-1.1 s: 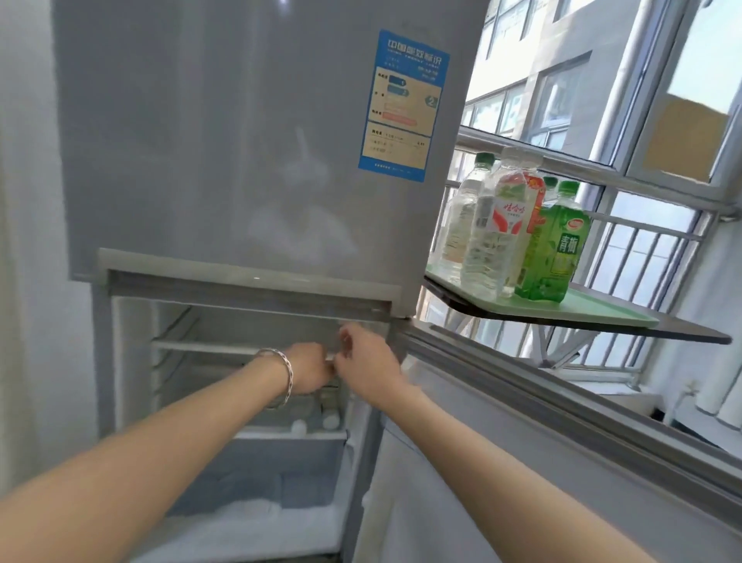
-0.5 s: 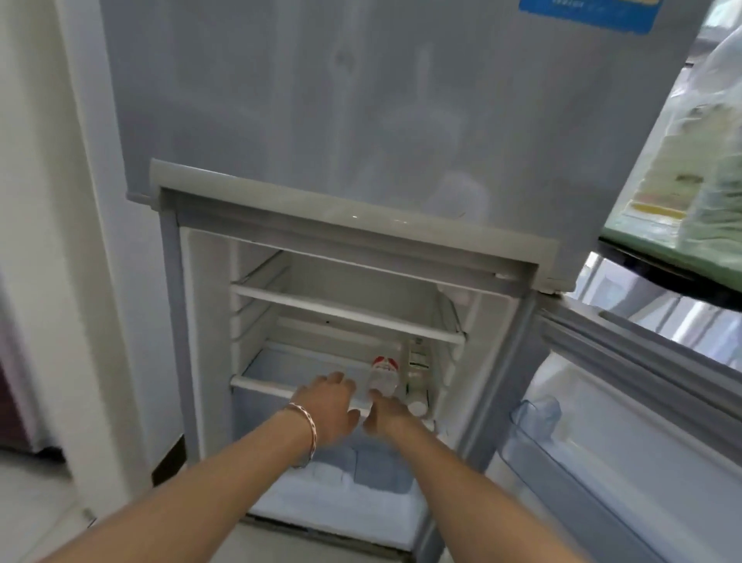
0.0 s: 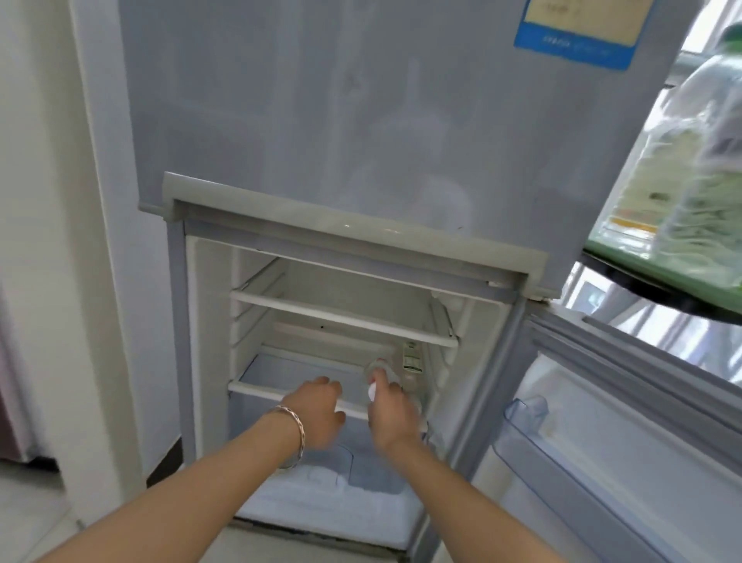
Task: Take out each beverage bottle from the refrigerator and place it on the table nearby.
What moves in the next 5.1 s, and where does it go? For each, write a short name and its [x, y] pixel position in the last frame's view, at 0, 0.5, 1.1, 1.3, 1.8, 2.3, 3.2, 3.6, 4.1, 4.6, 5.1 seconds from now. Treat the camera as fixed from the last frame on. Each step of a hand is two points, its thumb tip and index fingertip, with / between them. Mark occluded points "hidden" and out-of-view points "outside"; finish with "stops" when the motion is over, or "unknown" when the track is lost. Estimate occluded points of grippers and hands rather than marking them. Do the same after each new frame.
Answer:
clear water bottle with red and white label: [380, 377] [413, 409] outside outside outside outside stops
tea bottle with white cap and green neck label: [412, 364] [412, 364] [412, 364] [412, 364] [412, 364] [412, 364] [412, 371] [407, 374] [388, 391] [518, 300] outside
left hand: [340, 413]/[335, 396] [441, 402]/[421, 344] outside outside outside [609, 244]/[603, 255] [359, 403]/[360, 388] [341, 416]/[346, 400] [401, 413]/[399, 352] [604, 260]/[534, 251] outside
right hand: [385, 403]/[374, 381] [411, 326]/[437, 314] [707, 220]/outside outside outside [640, 267]/[656, 207] [389, 415]/[397, 400] [398, 425]/[394, 390] [396, 369]/[392, 334] [494, 363]/[555, 268] outside

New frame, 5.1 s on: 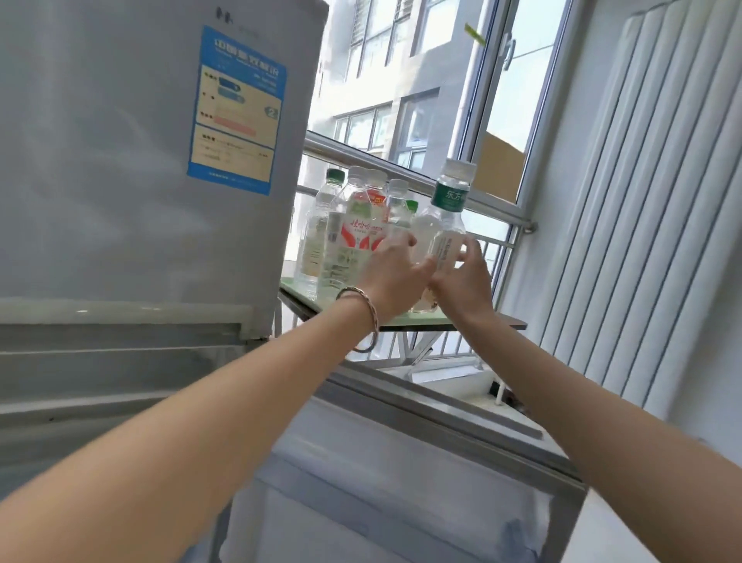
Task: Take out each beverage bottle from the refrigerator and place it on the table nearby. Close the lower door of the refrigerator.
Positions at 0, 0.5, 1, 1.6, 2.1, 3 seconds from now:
tea bottle with white cap and green neck label: [438, 240] [415, 261] stops
grey lower refrigerator door: [400, 493] [400, 493] [394, 502] outside outside [45, 531]
left hand: [437, 254]/[417, 243] [436, 291]/[435, 283] [377, 390]/[371, 365] [347, 412]/[323, 376] [133, 413]/[189, 380] outside
right hand: [417, 266]/[446, 239] [406, 283]/[413, 272] [396, 387]/[387, 375] [347, 417]/[346, 426] [131, 434]/[126, 424] [29, 489]/[57, 360]

